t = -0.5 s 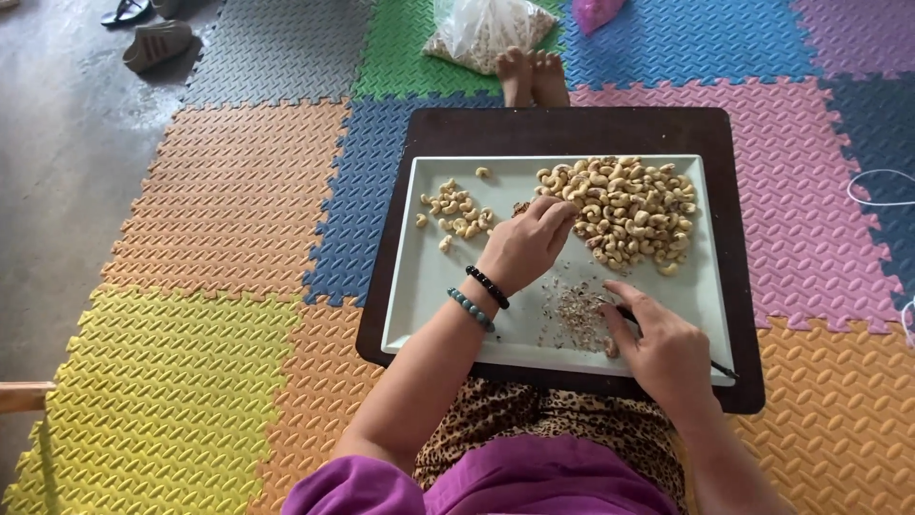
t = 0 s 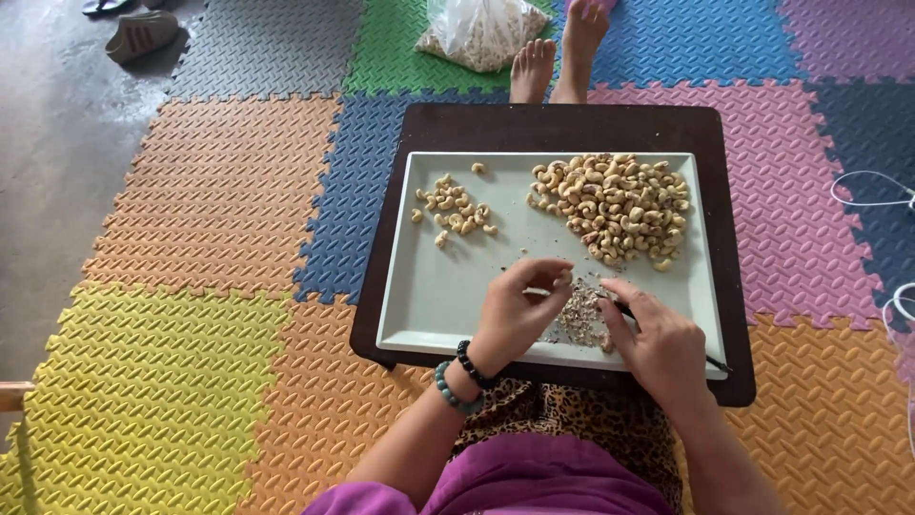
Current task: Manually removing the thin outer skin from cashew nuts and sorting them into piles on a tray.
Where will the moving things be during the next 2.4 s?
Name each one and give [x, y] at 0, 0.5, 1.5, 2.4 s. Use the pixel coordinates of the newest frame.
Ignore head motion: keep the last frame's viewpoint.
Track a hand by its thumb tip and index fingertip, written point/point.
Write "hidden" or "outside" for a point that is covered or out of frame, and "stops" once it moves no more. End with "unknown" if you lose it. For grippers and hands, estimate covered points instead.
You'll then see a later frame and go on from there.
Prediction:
small black-handled knife: [661, 330] [643, 333] stops
cashew nut: [563, 278] [565, 291] [571, 302] [574, 305]
left hand: [569, 288]/[570, 267] [570, 305]/[560, 275] [575, 317]/[564, 286] [569, 316]/[566, 281]
right hand: [601, 306]/[604, 284] [589, 309]/[587, 290] [587, 303]/[579, 295] [585, 311]/[580, 286]

